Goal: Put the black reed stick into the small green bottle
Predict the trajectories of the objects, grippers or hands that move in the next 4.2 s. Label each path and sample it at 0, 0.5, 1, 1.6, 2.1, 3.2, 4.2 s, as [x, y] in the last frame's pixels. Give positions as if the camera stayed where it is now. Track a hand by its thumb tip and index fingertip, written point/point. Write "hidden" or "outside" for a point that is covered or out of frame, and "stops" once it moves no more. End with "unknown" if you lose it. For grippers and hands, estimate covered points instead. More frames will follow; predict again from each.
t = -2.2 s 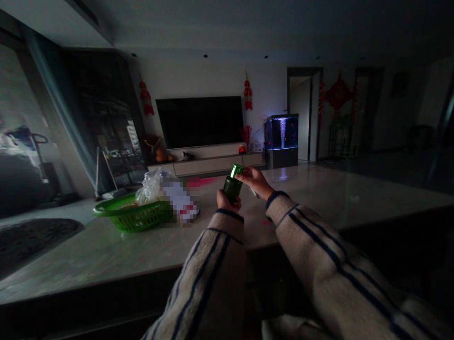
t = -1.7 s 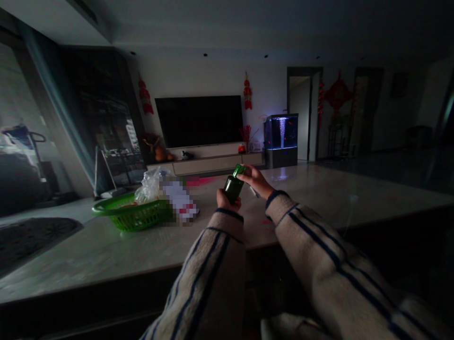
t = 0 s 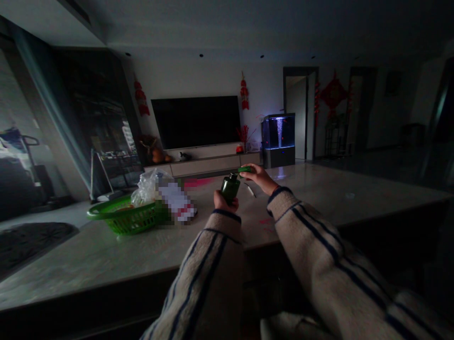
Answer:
green bottle cap: [246, 170] [255, 174] [273, 186] [270, 195] [274, 196] [282, 192] [283, 189]
right hand: [241, 174]/[243, 169] [250, 178]/[253, 171] [269, 189]/[271, 183] [267, 197]/[268, 189] [273, 200]/[270, 192] [271, 186]/[277, 177] [234, 186]/[236, 184]

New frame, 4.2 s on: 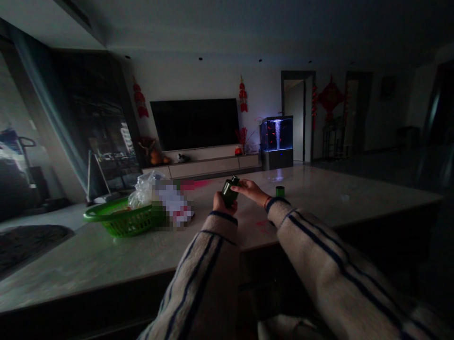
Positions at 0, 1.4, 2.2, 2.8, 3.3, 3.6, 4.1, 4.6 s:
small green bottle: [231, 191] [236, 197] stops
black reed stick: [246, 189] [246, 189] [246, 189] [246, 189] [246, 189] [247, 192] [246, 191] [240, 167]
left hand: [223, 192]/[233, 191] [226, 195]/[229, 196] [225, 194]/[228, 194] [226, 194]/[230, 194] [227, 194]/[230, 194] [227, 194]/[230, 194] [225, 193]/[230, 194] [218, 188]/[218, 186]
right hand: [232, 188]/[233, 187] [234, 199]/[238, 188] [235, 200]/[237, 187] [249, 186]/[247, 189] unknown

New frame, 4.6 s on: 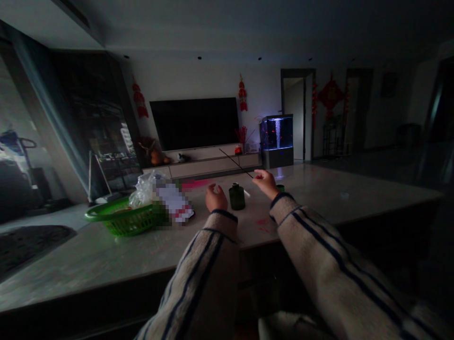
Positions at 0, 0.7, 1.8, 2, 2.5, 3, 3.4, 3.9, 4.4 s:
black reed stick: [240, 166] [231, 179] [241, 182] [239, 180] [243, 175] [245, 173] stops
left hand: [219, 188]/[218, 185] [211, 187]/[208, 182] [222, 190]/[222, 189] [224, 191]/[224, 190] [229, 195]/[226, 188] [229, 200]/[226, 194] stops
right hand: [254, 180]/[255, 171] [259, 174]/[260, 168] [253, 175]/[255, 172] [250, 178]/[250, 176] [252, 170]/[251, 170] [251, 168]/[251, 168] [242, 175]/[242, 178] [241, 180]/[241, 182] [249, 200]/[248, 200]

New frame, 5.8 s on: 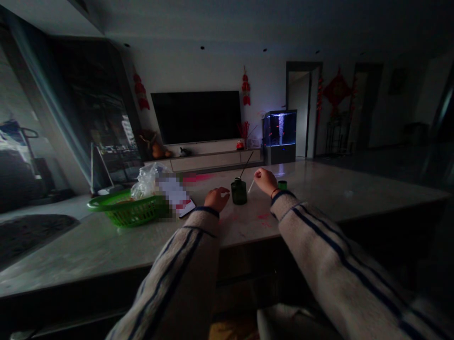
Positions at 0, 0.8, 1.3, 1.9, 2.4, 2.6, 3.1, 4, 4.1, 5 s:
short white stick: [253, 183] [242, 184] [241, 179] [243, 168] [238, 173] [238, 173] [241, 168] [237, 176] hidden hidden
right hand: [256, 178]/[255, 177] [251, 174]/[251, 175] [246, 176]/[245, 176] [245, 164]/[246, 165] [239, 170]/[240, 173] [237, 170]/[238, 171] [244, 161]/[244, 157] [237, 174]/[235, 174] [237, 175]/[236, 176] [238, 177]/[239, 179]

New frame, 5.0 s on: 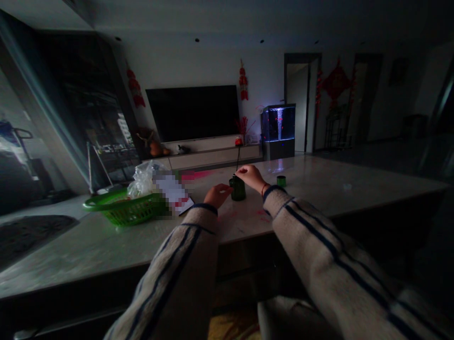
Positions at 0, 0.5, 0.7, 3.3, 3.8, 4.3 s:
small green bottle: [238, 189] [238, 189] [238, 189] [236, 180] stops
left hand: [232, 189]/[231, 191] [232, 190]/[231, 191] [232, 190]/[231, 191] [229, 202]/[227, 203] stops
right hand: [236, 174]/[237, 175] [237, 174]/[237, 175] [237, 173]/[238, 175] [233, 188]/[237, 184] [232, 187]/[236, 183] unknown

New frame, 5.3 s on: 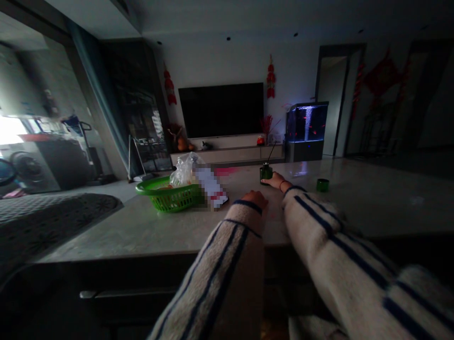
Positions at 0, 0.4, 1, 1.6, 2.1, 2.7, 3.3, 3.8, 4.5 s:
left hand: [267, 202]/[261, 201] [266, 202]/[260, 200] [260, 201]/[259, 200] [260, 201]/[260, 201] [264, 201]/[262, 200] [265, 199]/[260, 199] [264, 199]/[261, 199] [264, 199]/[260, 199] [253, 186]/[254, 164]

